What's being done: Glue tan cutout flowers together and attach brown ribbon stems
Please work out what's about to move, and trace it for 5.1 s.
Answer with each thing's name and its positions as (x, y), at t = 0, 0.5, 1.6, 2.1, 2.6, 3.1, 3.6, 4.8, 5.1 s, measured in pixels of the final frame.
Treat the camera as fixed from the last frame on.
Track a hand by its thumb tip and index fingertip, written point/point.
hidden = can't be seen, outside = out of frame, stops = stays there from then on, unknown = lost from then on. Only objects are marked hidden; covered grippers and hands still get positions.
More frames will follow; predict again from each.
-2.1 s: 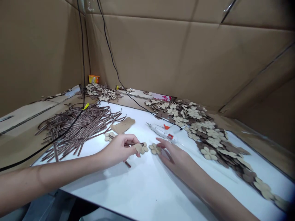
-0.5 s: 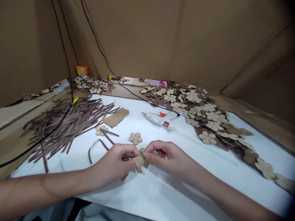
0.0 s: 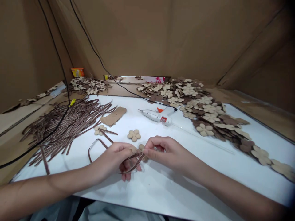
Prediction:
folded brown ribbon: (135, 162) (134, 164) (142, 153) (142, 155) (143, 156) (139, 156) (137, 159) (136, 157) (137, 156)
left hand: (141, 148)/(141, 164) (144, 152)/(138, 162) (144, 152)/(139, 161) (141, 154)/(140, 159) (140, 156)/(138, 158) (142, 155)/(139, 157) (142, 155)/(140, 156) (140, 155)/(137, 157) (141, 154)/(137, 156)
right hand: (141, 151)/(147, 157) (145, 147)/(149, 155) (144, 147)/(146, 153) (146, 147)/(149, 155) (149, 150)/(154, 156) (147, 145)/(150, 150) (146, 148)/(147, 149) (147, 150)/(147, 149) (145, 150)/(148, 150)

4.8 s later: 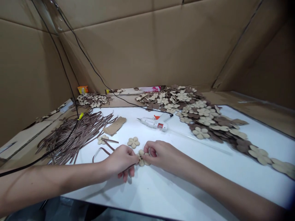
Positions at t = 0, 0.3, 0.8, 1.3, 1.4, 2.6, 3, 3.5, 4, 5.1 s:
tan cutout flower: (143, 158) (142, 158) (144, 154) (144, 152) (143, 151) (91, 102) (89, 114) (88, 117) (95, 124) (139, 169)
folded brown ribbon: (136, 163) (136, 162) (131, 158) (131, 157) (132, 157) (89, 119) (87, 127) (88, 129) (91, 136) (124, 164)
brown ribbon strip: hidden hidden hidden hidden hidden hidden hidden (102, 113) (115, 113) (145, 127)
left hand: (139, 160)/(136, 163) (140, 159)/(136, 162) (128, 147)/(127, 146) (141, 147)/(139, 153) (146, 149)/(140, 151) (93, 103)/(94, 104) (91, 114)/(92, 114) (89, 115)/(91, 117) (96, 122)/(97, 126) (143, 166)/(137, 166)
right hand: (145, 155)/(145, 155) (142, 155)/(145, 156) (139, 149)/(143, 142) (140, 147)/(146, 139) (141, 147)/(147, 139) (132, 125)/(129, 128) (109, 120)/(107, 118) (105, 112)/(105, 112) (115, 111)/(119, 110) (146, 129)/(142, 124)

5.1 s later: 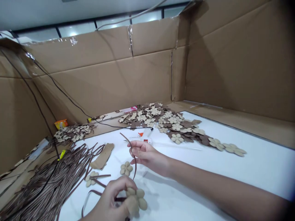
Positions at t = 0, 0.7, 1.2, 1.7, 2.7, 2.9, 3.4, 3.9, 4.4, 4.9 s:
tan cutout flower: (137, 200) (140, 209) (140, 205) (135, 194) outside outside outside outside (144, 218) (128, 189)
folded brown ribbon: (121, 200) (122, 210) (122, 207) (123, 217) (128, 217) (128, 217) (128, 217) (129, 217) (126, 213) (118, 205)
brown ribbon strip: (131, 149) (139, 155) (139, 155) (133, 157) (137, 150) (136, 150) (135, 161) (134, 158) (132, 158) (131, 158)
left hand: (140, 194)/(134, 198) (145, 209)/(135, 205) (142, 201)/(135, 203) (137, 191)/(134, 193) outside outside outside outside/(146, 220) (142, 220)/(142, 215) (130, 184)/(129, 186)
right hand: (133, 151)/(128, 147) (131, 151)/(133, 151) (130, 150)/(131, 153) (129, 154)/(127, 150) (133, 147)/(132, 145) (135, 149)/(131, 143) (134, 152)/(129, 152) (132, 149)/(128, 145) (131, 149)/(133, 146) (130, 151)/(131, 149)

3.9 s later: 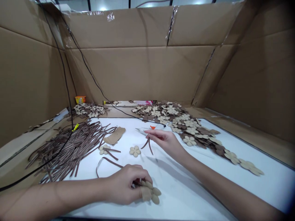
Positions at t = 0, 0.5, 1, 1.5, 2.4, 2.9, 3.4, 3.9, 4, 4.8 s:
tan cutout flower: (151, 192) (150, 188) (141, 164) (141, 158) (144, 161) (144, 162) (144, 161) (145, 164) (144, 163) (133, 147)
folded brown ribbon: (136, 184) (135, 180) (131, 172) (138, 173) (138, 175) (137, 175) (137, 175) (137, 176) (137, 175) (132, 162)
brown ribbon strip: (148, 143) (146, 143) (146, 142) (141, 150) (142, 151) (144, 152) (143, 150) (144, 150) (143, 148) (146, 144)
left hand: (146, 192)/(150, 191) (149, 188)/(148, 186) (144, 160)/(141, 162) (143, 158)/(144, 161) (145, 160)/(144, 161) (147, 160)/(143, 163) (147, 160)/(144, 163) (146, 161)/(144, 163) (146, 161)/(144, 163) (135, 146)/(136, 147)
right hand: (148, 135)/(144, 131) (148, 135)/(147, 134) (148, 136)/(147, 135) (140, 150)/(137, 148) (144, 150)/(136, 151) (146, 154)/(137, 152) (146, 147)/(139, 149) (143, 144)/(140, 138) (144, 141)/(142, 137) (148, 137)/(147, 138)

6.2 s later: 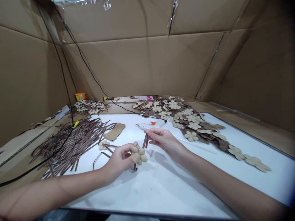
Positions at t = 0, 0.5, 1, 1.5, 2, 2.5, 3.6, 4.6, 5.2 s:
tan cutout flower: (140, 155) (135, 152) (140, 163) (143, 173) stops
folded brown ribbon: (134, 167) (135, 163) (134, 175) (136, 179) stops
brown ribbon strip: (146, 140) (146, 139) (147, 140) (143, 140) (139, 151) (140, 151) (139, 147) (139, 152) (138, 152)
left hand: (141, 154)/(139, 157) (137, 150)/(138, 155) (143, 157)/(142, 148) (131, 146)/(130, 139) (138, 151)/(139, 152) (138, 147)/(138, 153) (137, 149)/(138, 144) (139, 149)/(140, 154) (139, 147)/(144, 157)
right hand: (146, 131)/(144, 134) (147, 129)/(146, 135) (148, 129)/(146, 132) (147, 131)/(144, 133) (138, 144)/(136, 150) (137, 143)/(137, 145) (139, 141)/(142, 149) (138, 142)/(138, 150) (138, 141)/(140, 151)

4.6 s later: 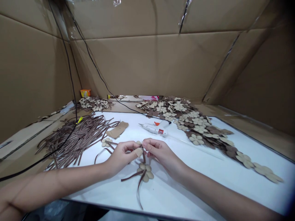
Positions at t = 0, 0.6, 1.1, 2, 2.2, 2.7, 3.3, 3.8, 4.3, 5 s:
brown ribbon strip: (143, 152) (142, 152) (142, 147) (142, 148) (142, 148) (138, 153) (139, 152) (137, 155) (135, 154) (129, 154)
left hand: (143, 149)/(143, 154) (142, 147)/(147, 157) (140, 146)/(149, 150) (142, 145)/(151, 151) (142, 146)/(151, 152) (141, 144)/(147, 153) (141, 143)/(146, 154) (141, 145)/(143, 148) (141, 145)/(140, 150) (138, 142)/(136, 149)
right hand: (142, 141)/(141, 149) (142, 141)/(143, 150) (146, 134)/(146, 141) (145, 134)/(146, 139) (145, 135)/(145, 139) (141, 142)/(143, 147) (141, 139)/(142, 147) (139, 141)/(141, 147) (140, 140)/(142, 150) (141, 137)/(138, 144)

